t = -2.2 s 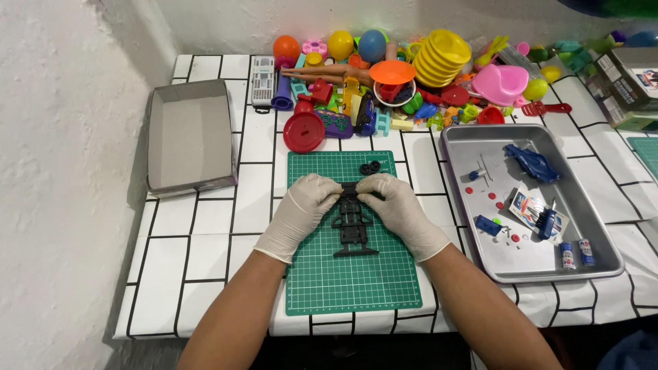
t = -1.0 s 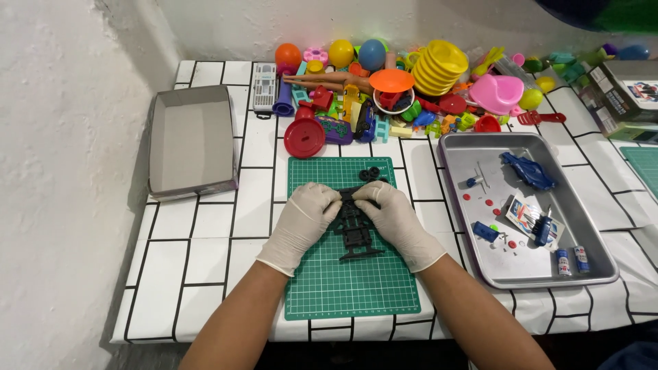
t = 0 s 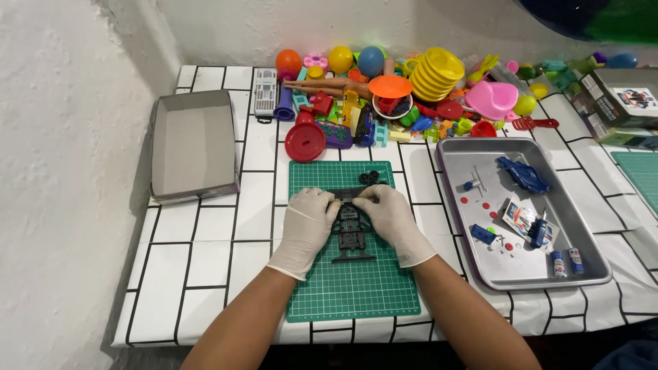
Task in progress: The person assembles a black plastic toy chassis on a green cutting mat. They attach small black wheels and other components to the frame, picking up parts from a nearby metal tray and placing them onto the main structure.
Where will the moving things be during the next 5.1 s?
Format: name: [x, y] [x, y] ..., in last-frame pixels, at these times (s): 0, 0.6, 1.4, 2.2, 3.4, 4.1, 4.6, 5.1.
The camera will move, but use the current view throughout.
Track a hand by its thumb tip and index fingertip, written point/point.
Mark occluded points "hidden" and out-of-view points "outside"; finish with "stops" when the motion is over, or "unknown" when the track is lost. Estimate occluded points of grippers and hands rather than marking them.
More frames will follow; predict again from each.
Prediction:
black plastic toy car chassis: [351, 225] [346, 214] [346, 213] [349, 207] [348, 213] [350, 225] stops
left hand: [341, 204]/[334, 205] [344, 188]/[338, 183] [340, 187]/[342, 192] [345, 187]/[346, 188] [339, 185]/[340, 186] [355, 194]/[352, 197] [354, 194]/[352, 199] [347, 190]/[348, 194]
right hand: [354, 199]/[359, 197] [354, 193]/[360, 184] [355, 189]/[361, 184] [357, 195]/[364, 185] [349, 204]/[366, 163] [351, 210]/[352, 183] stops

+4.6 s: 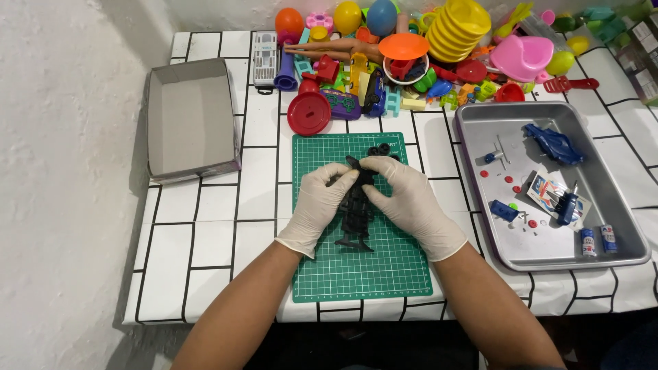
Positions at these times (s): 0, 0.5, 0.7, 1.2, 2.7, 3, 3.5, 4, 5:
black plastic toy car chassis: [356, 206] [355, 202] [356, 199] [358, 197] [352, 189] [353, 192] [354, 197] [356, 200] [356, 207]
left hand: [361, 171]/[359, 176] [353, 166]/[355, 171] [351, 164]/[353, 165] [354, 173]/[351, 166] [342, 166]/[339, 158] [350, 169]/[347, 160] [353, 171]/[350, 165] [357, 172]/[351, 167] [345, 179]/[350, 177]
right hand: [365, 188]/[360, 162] [368, 182]/[358, 161] [358, 193]/[354, 181] [362, 192]/[356, 183] [395, 164]/[392, 145] [370, 176]/[365, 158] [361, 183]/[362, 163] [364, 180]/[363, 168] [364, 186]/[362, 177]

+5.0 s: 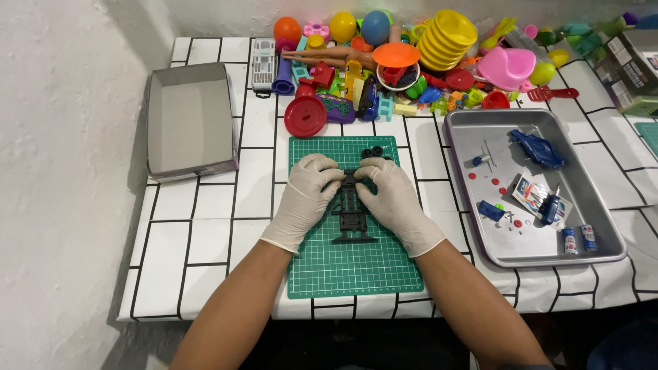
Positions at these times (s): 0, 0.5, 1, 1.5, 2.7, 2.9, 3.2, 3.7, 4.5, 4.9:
left hand: [340, 179]/[345, 177] [340, 179]/[345, 175] [341, 181]/[344, 177] [342, 181]/[345, 177] [319, 161]/[315, 174] [314, 165]/[305, 195] [332, 197]/[305, 135] [331, 181]/[324, 151] [342, 185]/[303, 120] [327, 171]/[324, 151]
right hand: [358, 187]/[356, 178] [360, 189]/[354, 175] [357, 190]/[355, 179] [358, 188]/[355, 178] [395, 159]/[396, 177] [397, 160]/[399, 179] [400, 164]/[397, 136] [438, 200]/[444, 172] [502, 191]/[497, 181] [499, 177]/[496, 164]

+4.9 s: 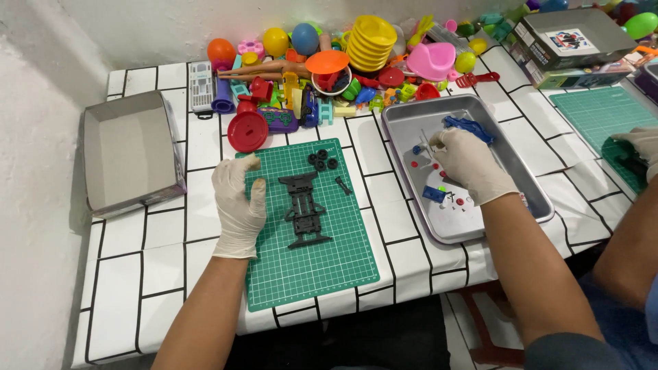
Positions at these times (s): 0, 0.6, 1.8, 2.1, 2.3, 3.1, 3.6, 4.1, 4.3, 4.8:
small blue and silver motor: [418, 149] [419, 147] [298, 184] [298, 189] [298, 190] [296, 192] [295, 194] [316, 164] [331, 191] [332, 200]
left hand: [262, 179]/[261, 160] [258, 173]/[260, 192] [303, 198]/[290, 177] [300, 193]/[294, 181] [300, 195]/[295, 183] [301, 198]/[295, 185] [305, 197]/[297, 177] [286, 192]/[277, 161] [283, 188]/[274, 160] [288, 186]/[282, 164]
right hand: [436, 161]/[431, 149] [424, 152]/[424, 143] [304, 181]/[303, 177] [303, 185]/[301, 183] [304, 185]/[302, 183] [298, 188]/[299, 185] [299, 190]/[305, 186] [324, 173]/[321, 155] [338, 203]/[334, 187] [334, 209]/[334, 196]

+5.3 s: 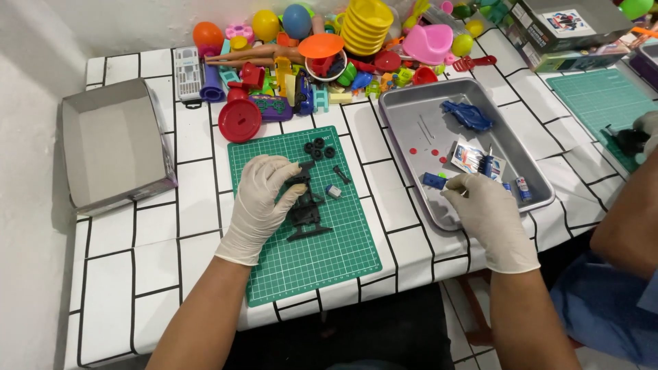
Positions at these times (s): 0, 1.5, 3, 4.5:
black plastic toy car chassis: [303, 203] [282, 200] [275, 204] [275, 204]
small blue and silver motor: [333, 191] hidden [313, 173] [316, 187]
left hand: [305, 185]/[299, 165] [297, 216]/[291, 168] [321, 185]/[316, 173] [321, 198]/[309, 190]
right hand: [449, 194]/[448, 188] [318, 200]/[319, 194] [318, 180]/[314, 168] [315, 183]/[318, 186]

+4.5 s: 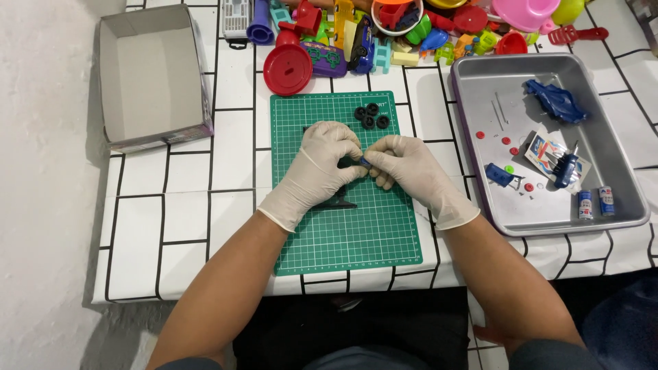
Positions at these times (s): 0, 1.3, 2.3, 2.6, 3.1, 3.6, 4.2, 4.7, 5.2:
small blue and silver motor: [366, 161] hidden [366, 163] [339, 123] [326, 110] [321, 108] [341, 121] [343, 120] [370, 113]
left hand: [367, 174]/[356, 163] [369, 174]/[361, 164] [370, 174]/[360, 162] [350, 132]/[349, 124] [326, 104]/[342, 110] [325, 107]/[333, 107] [352, 129]/[343, 120] [351, 132]/[341, 115] [325, 113]/[321, 93]
right hand: [365, 156]/[366, 159] [360, 162]/[366, 165] [367, 152]/[367, 159] [388, 112]/[369, 115] [334, 135]/[348, 109] [332, 136]/[340, 121] [355, 126]/[351, 111] [353, 128]/[351, 111] [377, 114]/[362, 98]

